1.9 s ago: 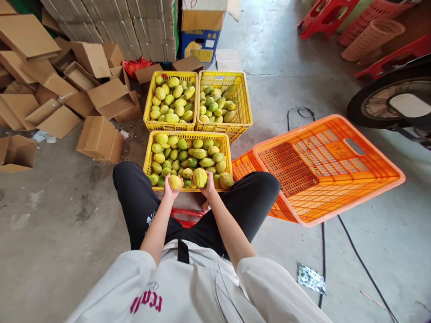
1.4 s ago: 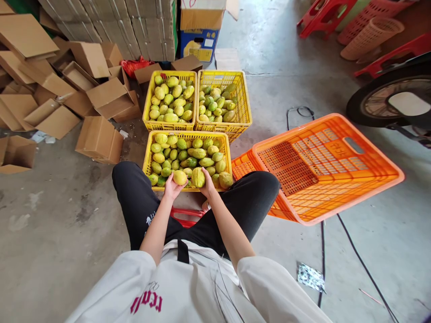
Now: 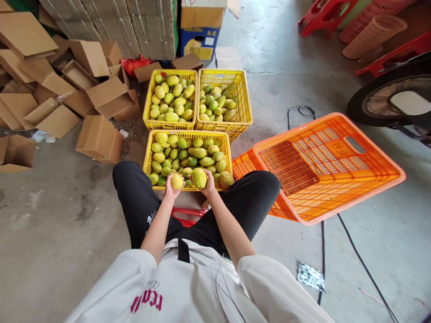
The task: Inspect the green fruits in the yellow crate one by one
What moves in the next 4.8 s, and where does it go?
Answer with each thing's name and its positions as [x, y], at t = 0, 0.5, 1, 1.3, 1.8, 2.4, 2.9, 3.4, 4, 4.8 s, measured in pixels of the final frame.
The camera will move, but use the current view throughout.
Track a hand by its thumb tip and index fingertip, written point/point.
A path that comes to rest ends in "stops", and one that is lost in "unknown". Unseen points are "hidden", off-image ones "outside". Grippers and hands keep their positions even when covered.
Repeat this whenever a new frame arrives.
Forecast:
round yellow fruit: [176, 181] [177, 179] [176, 179] [178, 181] [180, 178] [177, 181] [177, 181] [180, 188] stops
large ridged yellow-green fruit: [199, 178] [200, 177] [199, 180] [198, 179] [202, 176] [198, 178] [197, 179] [202, 189] stops
left hand: [172, 172]/[176, 173] [170, 171]/[177, 171] [172, 172]/[176, 171] [174, 175]/[178, 174] [175, 172]/[179, 171] [175, 175]/[178, 174] [176, 173]/[179, 173] [179, 182]/[183, 182] stops
right hand: [203, 169]/[199, 169] [205, 166]/[201, 169] [201, 169]/[199, 172] [201, 170]/[198, 172] [206, 166]/[202, 167] [199, 169]/[196, 171] [198, 170]/[192, 170] [203, 181]/[198, 182] [204, 178]/[192, 180] [207, 176]/[195, 180]

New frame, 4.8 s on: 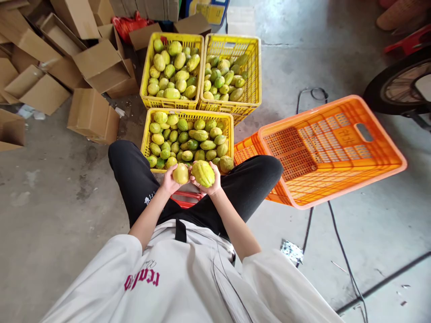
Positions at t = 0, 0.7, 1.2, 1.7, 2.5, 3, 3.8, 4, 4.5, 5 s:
round yellow fruit: [180, 174] [177, 170] [176, 170] [178, 170] [180, 175] [180, 177] [181, 181] [180, 181] [177, 181] [197, 131]
large ridged yellow-green fruit: [203, 173] [202, 170] [203, 169] [204, 171] [198, 172] [195, 166] [200, 156] stops
left hand: [178, 162]/[185, 165] [170, 159]/[181, 160] [171, 159]/[180, 160] [173, 161]/[182, 159] [178, 164]/[183, 166] [178, 168]/[183, 169] [182, 170]/[185, 172] [180, 170]/[186, 173] [178, 171]/[184, 173] [199, 116]/[203, 120]
right hand: [207, 159]/[196, 162] [207, 159]/[201, 160] [210, 159]/[201, 155] [209, 157]/[199, 160] [201, 162]/[195, 164] [198, 154]/[193, 156] [209, 148]/[207, 146] [210, 143]/[209, 141] [209, 142]/[209, 139] [221, 138]/[222, 136]

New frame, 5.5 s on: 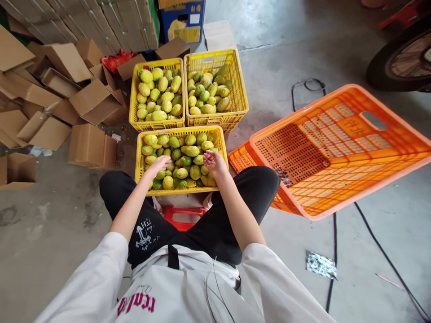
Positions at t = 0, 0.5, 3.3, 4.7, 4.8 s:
small oval yellow-green fruit: hidden hidden [196, 179] [168, 188] [169, 188]
scarred yellowish fruit: hidden [216, 171] [208, 171] [193, 185] [193, 184]
left hand: [172, 156]/[173, 157] [174, 186]/[168, 176] [199, 184]/[198, 174] [167, 181]/[170, 179] [168, 181]/[170, 179]
right hand: [209, 151]/[208, 151] [205, 167]/[207, 164] [201, 165]/[204, 162] [203, 175]/[194, 172] [201, 177]/[195, 172]

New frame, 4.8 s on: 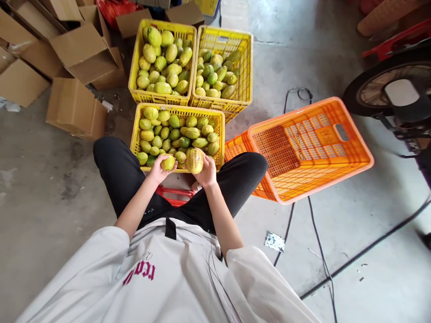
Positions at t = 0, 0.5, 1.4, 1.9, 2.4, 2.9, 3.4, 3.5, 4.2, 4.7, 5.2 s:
small oval yellow-green fruit: [168, 163] [167, 160] [170, 162] [169, 157] [167, 160] [169, 155] [171, 163] [172, 164] [167, 154] [169, 162] [169, 158]
left hand: [168, 156]/[170, 155] [163, 152]/[170, 151] [165, 154]/[171, 153] [165, 148]/[171, 149] [168, 150]/[170, 150] [165, 148]/[170, 149] [174, 154]/[176, 156] [174, 153]/[177, 158] [163, 149]/[170, 145] [173, 152]/[173, 155] [168, 150]/[168, 149]
right hand: [204, 154]/[198, 149] [204, 152]/[197, 150] [207, 150]/[197, 147] [202, 153]/[194, 149] [200, 151]/[195, 147] [198, 151]/[194, 147] [200, 151]/[194, 152] [197, 152]/[192, 153] [206, 151]/[197, 147] [196, 151]/[191, 152] [206, 150]/[200, 147]

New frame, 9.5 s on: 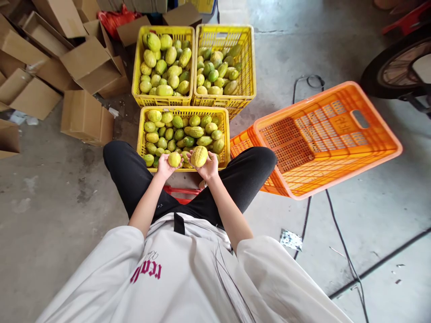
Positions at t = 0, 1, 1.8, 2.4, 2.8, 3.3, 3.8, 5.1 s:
right hand: [206, 149]/[199, 148] [204, 150]/[196, 150] [212, 145]/[204, 145] [205, 150]/[201, 147] [206, 148]/[201, 148] [197, 153]/[198, 151] [208, 147]/[203, 146] [205, 151]/[199, 148]

